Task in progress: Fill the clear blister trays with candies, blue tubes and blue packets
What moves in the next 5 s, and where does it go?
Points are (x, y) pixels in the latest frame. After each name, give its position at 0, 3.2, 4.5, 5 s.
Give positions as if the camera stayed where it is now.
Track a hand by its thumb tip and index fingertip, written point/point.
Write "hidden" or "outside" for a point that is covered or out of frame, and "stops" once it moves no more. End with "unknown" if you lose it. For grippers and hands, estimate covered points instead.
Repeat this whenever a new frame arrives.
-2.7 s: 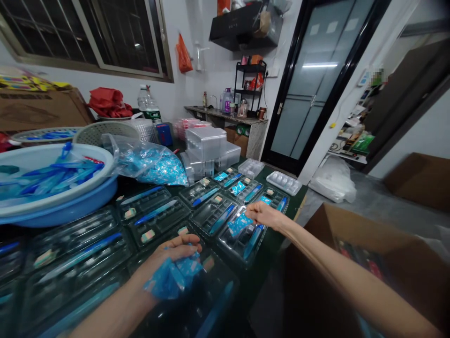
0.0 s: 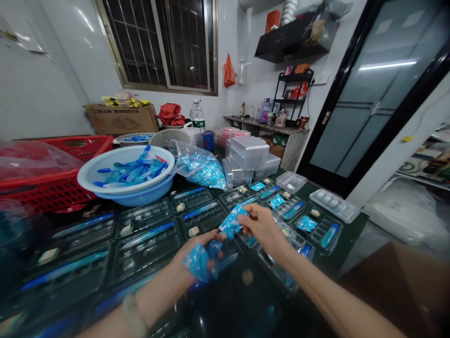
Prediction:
small blue packet: (233, 221) (231, 199) stops
small blue packet: hidden hidden (187, 252) (197, 251)
right hand: (240, 213)/(241, 217) (147, 261)/(158, 254) (192, 241)/(200, 247) (211, 238)/(213, 245)

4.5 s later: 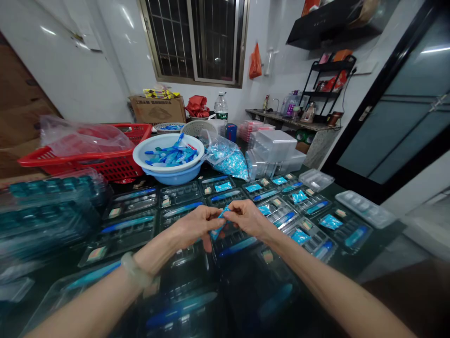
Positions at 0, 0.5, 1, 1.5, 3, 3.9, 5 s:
left hand: (227, 223)/(230, 222) (217, 215)/(215, 222) (209, 189)/(207, 187) (208, 195)/(206, 195) (205, 195)/(207, 196) (200, 197)/(208, 194) (200, 197)/(207, 196)
right hand: (225, 214)/(231, 220) (236, 216)/(237, 223) (237, 221)/(236, 222) (214, 183)/(212, 185) (208, 190)/(209, 191) (213, 191)/(210, 191) (207, 191)/(210, 191)

